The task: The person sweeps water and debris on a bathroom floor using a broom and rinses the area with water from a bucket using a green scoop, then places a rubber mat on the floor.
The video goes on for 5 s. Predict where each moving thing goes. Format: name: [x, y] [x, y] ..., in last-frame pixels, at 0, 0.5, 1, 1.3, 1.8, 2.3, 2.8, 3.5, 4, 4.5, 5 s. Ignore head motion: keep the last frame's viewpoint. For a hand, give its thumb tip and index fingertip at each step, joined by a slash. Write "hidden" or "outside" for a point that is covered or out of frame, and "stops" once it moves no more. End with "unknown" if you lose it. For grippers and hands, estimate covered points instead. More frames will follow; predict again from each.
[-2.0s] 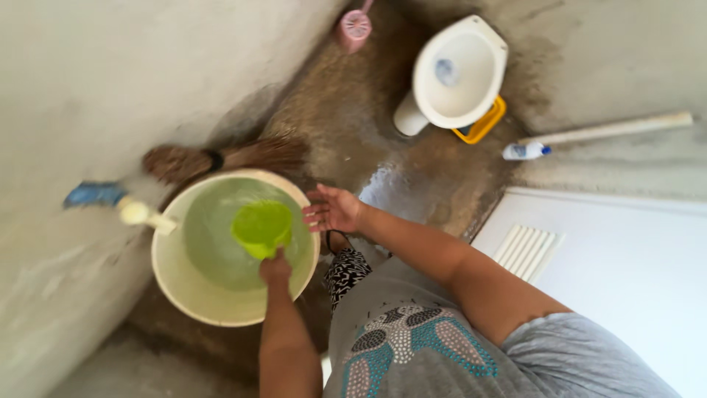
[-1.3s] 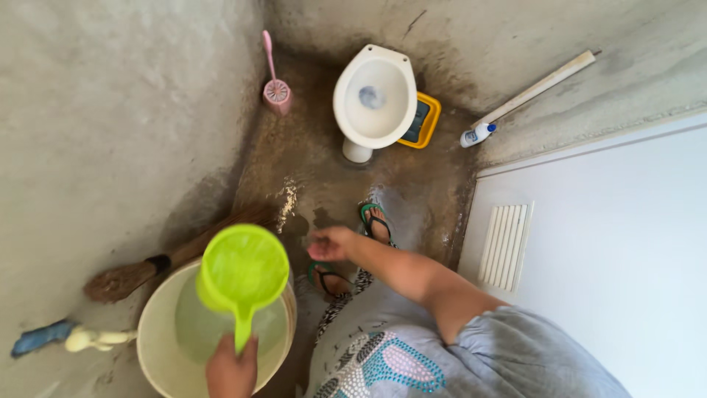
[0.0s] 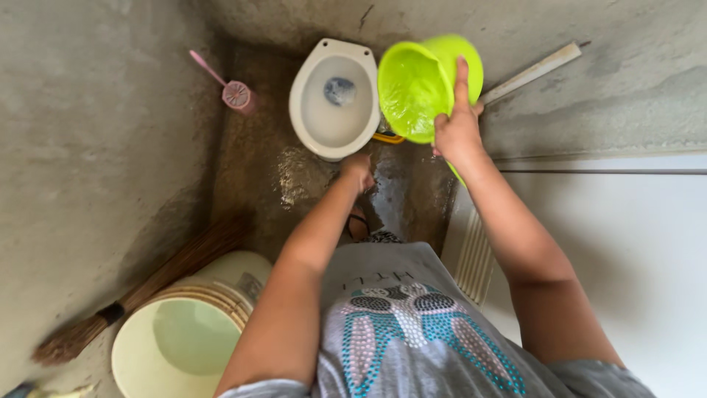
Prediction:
green plastic water scoop: [429, 91] [434, 13] [290, 167] [214, 290] [225, 352] [211, 318] [164, 361] [342, 207] [361, 191] [369, 192] [379, 188]
yellow and blue swing bin lid: [387, 133] [387, 133] [387, 133] [387, 133] [387, 133] [387, 133] [387, 133] [387, 133] [392, 110] [430, 116] [431, 116]
left hand: [383, 146]/[383, 154] [380, 18]/[357, 20] [320, 202]/[322, 197] [258, 299]/[260, 298] [260, 354]/[259, 357] [223, 323]/[232, 321] [204, 369]/[217, 365] [349, 243]/[346, 241] [357, 219]/[352, 211] [362, 221]/[356, 214] [370, 214]/[366, 205]
right hand: [444, 119]/[466, 57] [442, 63]/outside [316, 183]/[318, 176] [290, 242]/[291, 234] [307, 280]/[306, 272] [330, 266]/[330, 255] [292, 259]/[289, 256] [392, 181]/[392, 180] [389, 145]/[389, 143] [440, 146]/[440, 145] [457, 141]/[456, 140]

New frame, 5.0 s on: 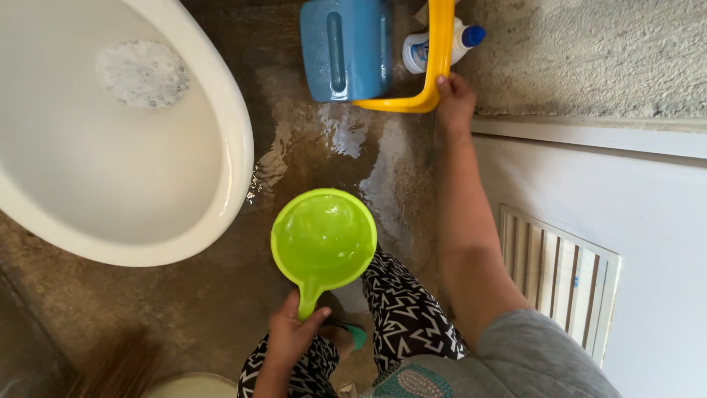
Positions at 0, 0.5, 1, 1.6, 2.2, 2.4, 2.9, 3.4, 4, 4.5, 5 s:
green plastic water scoop: [324, 241] [315, 235] [290, 313] outside outside hidden hidden hidden hidden [367, 305] hidden
yellow and blue swing bin lid: [376, 51] [385, 42] [331, 57] stops
left hand: [325, 310]/[311, 288] [321, 304]/[307, 291] outside/[289, 385] outside outside unknown
right hand: [440, 78]/[438, 75] [444, 75]/[464, 66] [392, 188]/[394, 183] [339, 378]/[335, 361] outside outside unknown

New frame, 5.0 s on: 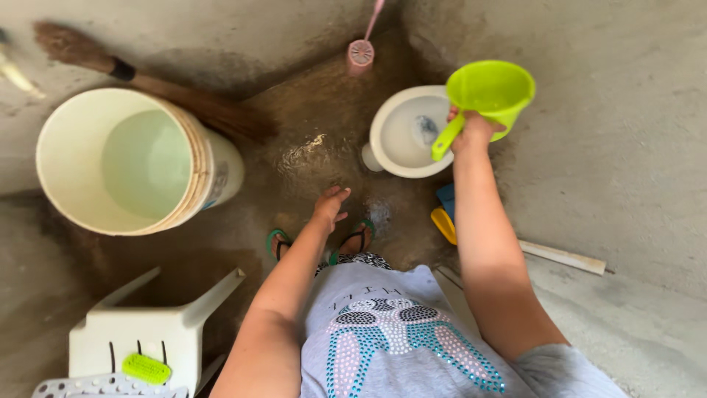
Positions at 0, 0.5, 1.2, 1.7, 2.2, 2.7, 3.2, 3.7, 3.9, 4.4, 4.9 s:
green plastic water scoop: [489, 97] [405, 194] [400, 53] [249, 112] [157, 145] [170, 171] [147, 154] [344, 87] [351, 72] [368, 46] [387, 84]
left hand: [347, 190]/[339, 187] [274, 210]/[275, 207] [258, 200]/[259, 199] [242, 204]/[244, 202] [179, 210]/[184, 206] [170, 212]/[176, 209] [200, 212]/[206, 211] [283, 166]/[284, 163] [287, 178]/[287, 176] [288, 188]/[288, 187] [291, 225]/[292, 221]
right hand: [467, 107]/[479, 98] [417, 207]/[414, 190] [365, 106]/[384, 58] [288, 149]/[286, 130] [177, 167]/[180, 163] [187, 174]/[191, 170] [211, 162]/[203, 155] [370, 103]/[371, 91] [373, 78]/[373, 77] [403, 66]/[399, 57] [411, 99]/[410, 84]

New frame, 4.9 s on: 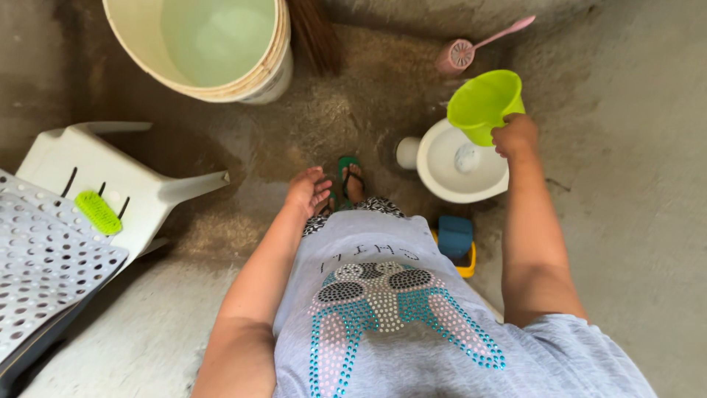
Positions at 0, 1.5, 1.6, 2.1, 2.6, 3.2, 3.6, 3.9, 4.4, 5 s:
green plastic water scoop: [486, 106] [471, 285] [467, 285] [457, 271] [460, 261] [403, 176] [425, 129] [360, 129] [224, 24] [247, 48]
left hand: [318, 171]/[320, 168] [371, 209]/[370, 206] [368, 208]/[367, 205] [341, 208]/[340, 205] [324, 210]/[324, 209] [312, 222]/[312, 221] [279, 221]/[280, 219] [250, 220]/[252, 217] [253, 168]/[258, 167] [280, 143]/[275, 149]
right hand: [498, 134]/[504, 119] [460, 313]/[468, 310] [455, 315]/[465, 313] [444, 302]/[448, 302] [455, 292]/[453, 293] [406, 232]/[412, 212] [405, 189]/[412, 182] [364, 180]/[368, 176] [270, 75]/[269, 62] [263, 61]/[268, 60]

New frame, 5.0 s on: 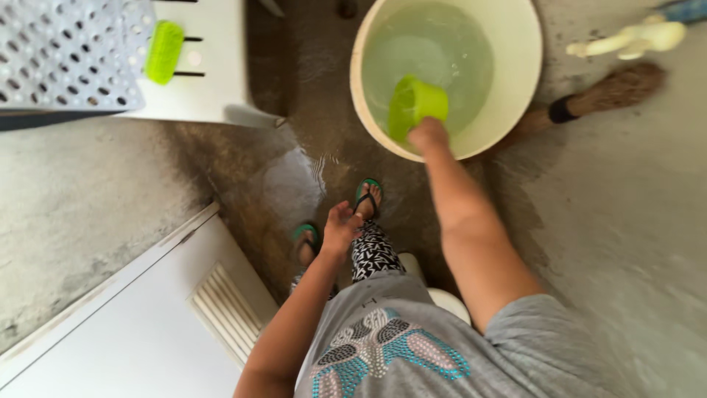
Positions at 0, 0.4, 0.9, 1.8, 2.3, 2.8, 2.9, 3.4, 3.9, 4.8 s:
green plastic water scoop: [416, 108] [420, 86] [406, 210] [388, 261] [365, 257] [339, 222] [328, 230] [271, 303] [179, 264] [223, 174]
left hand: [358, 216]/[347, 204] [335, 229]/[329, 219] [326, 267]/[327, 256] [313, 302]/[313, 291] [309, 303]/[309, 293] [303, 305]/[302, 295] [297, 306]/[294, 295] [234, 327]/[219, 326] [210, 352]/[190, 355] [241, 307]/[223, 304]
right hand: [413, 130]/[416, 132] [443, 133]/[437, 139] [427, 276]/[421, 271] [402, 303]/[400, 295] [380, 276]/[380, 283] [355, 261]/[354, 258] [349, 276]/[348, 266] [287, 323]/[289, 317] [215, 285]/[213, 269] [285, 212]/[270, 217]

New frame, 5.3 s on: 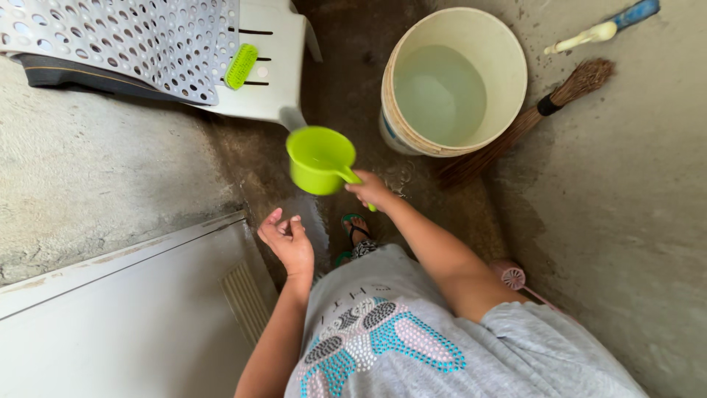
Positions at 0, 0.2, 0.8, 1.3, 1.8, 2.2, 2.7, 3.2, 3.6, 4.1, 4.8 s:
green plastic water scoop: [321, 160] [359, 178] [454, 84] [439, 92] stops
white perforated rubber mat: [138, 42] [138, 42] [138, 42] outside outside outside outside outside [361, 82] [396, 222] [396, 245]
left hand: [295, 218]/[279, 213] [288, 211]/[271, 204] [231, 134]/[228, 135] [59, 68]/[47, 63] [75, 64]/[81, 72] [8, 20]/[31, 38] outside outside [272, 19]/[257, 30] [370, 186]/[359, 186] [394, 245]/[378, 237]
right hand: [347, 187]/[346, 178] [380, 204]/[380, 191] [421, 124]/[436, 112] [218, 89]/[218, 93] [181, 90]/[170, 98] [165, 75]/[157, 96] [61, 12]/[83, 6] outside [282, 81]/[320, 98] [341, 203]/[365, 231] [362, 232]/[367, 223]

